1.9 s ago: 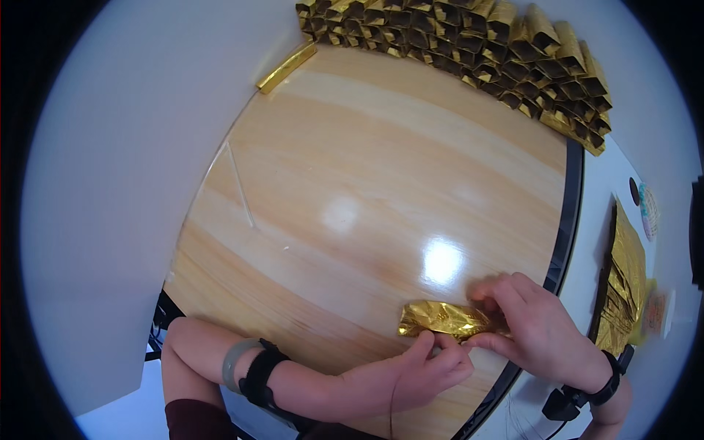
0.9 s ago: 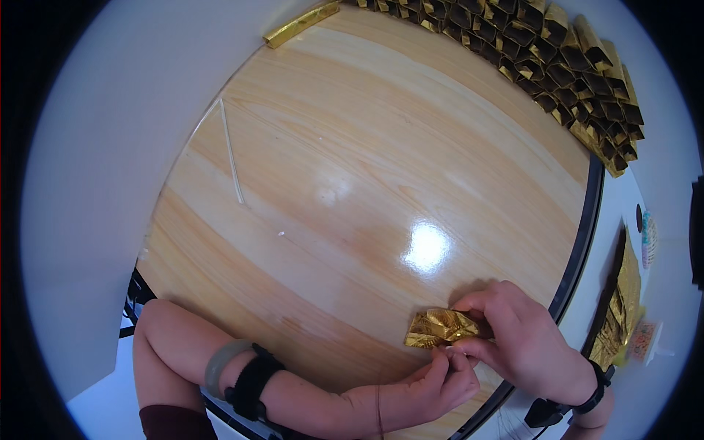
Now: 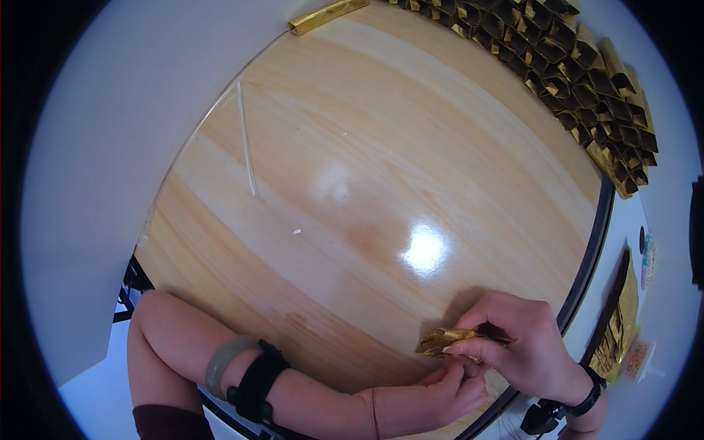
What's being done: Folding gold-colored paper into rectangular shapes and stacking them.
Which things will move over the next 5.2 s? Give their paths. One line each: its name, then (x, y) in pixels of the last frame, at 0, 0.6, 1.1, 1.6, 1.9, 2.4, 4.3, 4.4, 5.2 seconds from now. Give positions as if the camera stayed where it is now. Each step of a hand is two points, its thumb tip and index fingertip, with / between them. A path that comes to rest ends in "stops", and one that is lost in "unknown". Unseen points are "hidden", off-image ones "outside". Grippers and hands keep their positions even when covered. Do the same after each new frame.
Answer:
gold foil paper sheet: (460, 342) (484, 341) (474, 339) (471, 336) (473, 335) (472, 331) (453, 323) (455, 321) (467, 289)
left hand: (449, 392)/(448, 379) (456, 389)/(471, 368) (428, 366)/(458, 362) (441, 360)/(466, 363) (454, 366)/(451, 360) (453, 364)/(443, 346) (434, 336)/(452, 250) unknown
right hand: (451, 356)/(464, 331) (526, 340)/(521, 331) (511, 381)/(512, 365) (509, 379)/(511, 367) (510, 377)/(511, 366) (499, 374)/(504, 346) (428, 399)/(487, 302) (439, 398)/(501, 307) (444, 334)/(509, 243)

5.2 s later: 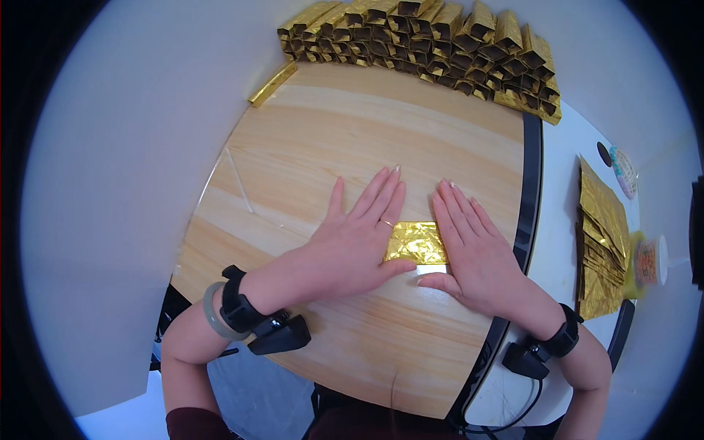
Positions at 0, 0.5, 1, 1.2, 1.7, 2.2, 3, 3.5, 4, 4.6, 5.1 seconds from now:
gold foil paper sheet: (419, 243) (434, 248) (434, 237) (427, 240) (429, 242) (434, 237) (422, 236) (427, 234) (422, 235) (438, 242) (434, 239)
left hand: (405, 258)/(397, 182) (457, 190)/(425, 136) (426, 215)/(416, 160) stops
right hand: (414, 286)/(439, 197) (412, 287)/(440, 194) (435, 282)/(464, 190) (406, 298)/(438, 203) (421, 301)/(446, 210) (424, 306)/(456, 211) (397, 302)/(443, 209) (452, 301)/(483, 215) (411, 301)/(437, 209) (517, 262)/(529, 235) (488, 277)/(487, 263)

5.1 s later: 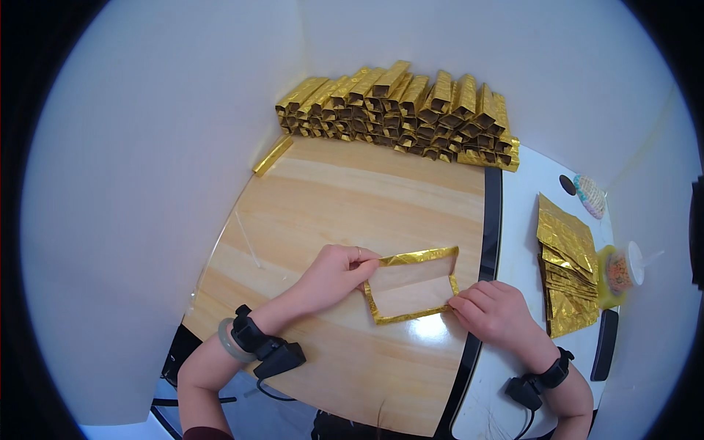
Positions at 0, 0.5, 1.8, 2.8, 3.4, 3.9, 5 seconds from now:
gold foil paper sheet: (411, 286) (414, 289) (425, 289) (427, 295) stops
left hand: (373, 272)/(379, 272) (387, 327)/(389, 322) (392, 311)/(389, 302) (377, 327)/(410, 310) (379, 327)/(413, 307) (376, 324)/(407, 302) (377, 320)/(395, 309)
right hand: (462, 313)/(457, 301) (468, 319)/(458, 304) (467, 302)/(476, 288) (470, 331)/(455, 302) (459, 333)/(443, 303) (461, 332)/(445, 304) (467, 335)/(444, 304)

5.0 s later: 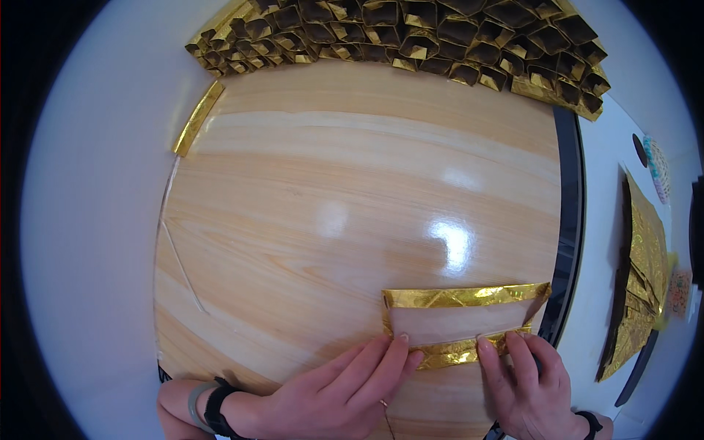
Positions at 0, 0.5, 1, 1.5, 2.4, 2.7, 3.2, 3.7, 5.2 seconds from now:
gold foil paper sheet: (460, 326) (459, 324) (461, 326) (460, 320) (466, 307) (463, 303) (464, 308) (465, 304) (443, 327)
left hand: (380, 368)/(407, 353) (366, 373)/(391, 350) (373, 379)/(427, 360) (362, 367)/(399, 355) (397, 360)/(439, 342) (397, 351)/(435, 335) (398, 354)/(453, 341) (391, 350)/(449, 339) (400, 338)/(397, 291)
right hand: (504, 376)/(481, 344) (503, 377)/(483, 345) (499, 376)/(453, 347) (518, 381)/(510, 341) (502, 370)/(508, 327) (478, 369)/(482, 326) (499, 369)/(512, 328) (503, 371)/(507, 329) (448, 423)/(430, 413)

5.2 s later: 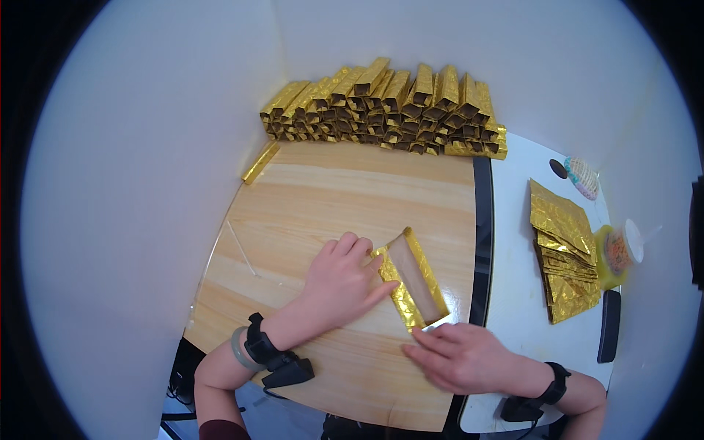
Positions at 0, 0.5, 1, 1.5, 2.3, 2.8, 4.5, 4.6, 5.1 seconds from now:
gold foil paper sheet: (411, 279) (398, 294) (395, 297) (395, 298) (391, 295) (394, 291) (396, 299) stops
left hand: (387, 294)/(383, 263) (386, 300)/(409, 273) (376, 296)/(390, 284) (355, 302)/(359, 296) (361, 330)/(355, 322) (358, 315)/(356, 304) (370, 310)/(351, 306) stops
right hand: (430, 364)/(413, 346) (462, 291)/(451, 255) (449, 309)/(435, 298) (453, 304)/(442, 285) (442, 296)/(445, 289) (439, 289)/(441, 281) (423, 353)/(409, 316) (422, 353)/(410, 316) (411, 368)/(404, 311)

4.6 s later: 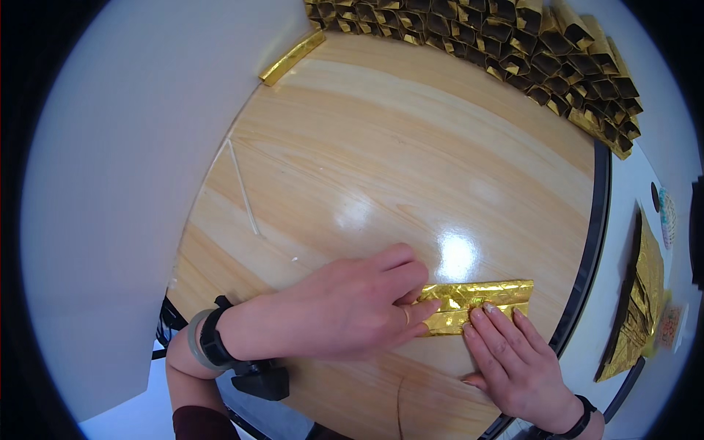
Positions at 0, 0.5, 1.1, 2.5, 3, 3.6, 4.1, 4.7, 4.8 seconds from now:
gold foil paper sheet: (462, 307) (464, 308) (455, 307) (467, 295) (461, 300) (468, 295) (470, 291) (462, 293) (463, 294)
left hand: (426, 325)/(403, 312) (421, 326)/(403, 313) (412, 317)/(386, 297) (370, 342)/(406, 328) (372, 335)/(412, 321) (374, 330)/(415, 324) (405, 350)/(453, 319) (360, 347)/(405, 327) (380, 338)/(417, 319)
right hand: (466, 379)/(469, 331) (448, 396)/(466, 324) (451, 396)/(487, 291) (405, 401)/(446, 295) (445, 389)/(502, 292) (406, 401)/(449, 301) (457, 395)/(492, 301) (481, 373)/(501, 302) (481, 368)/(502, 302)

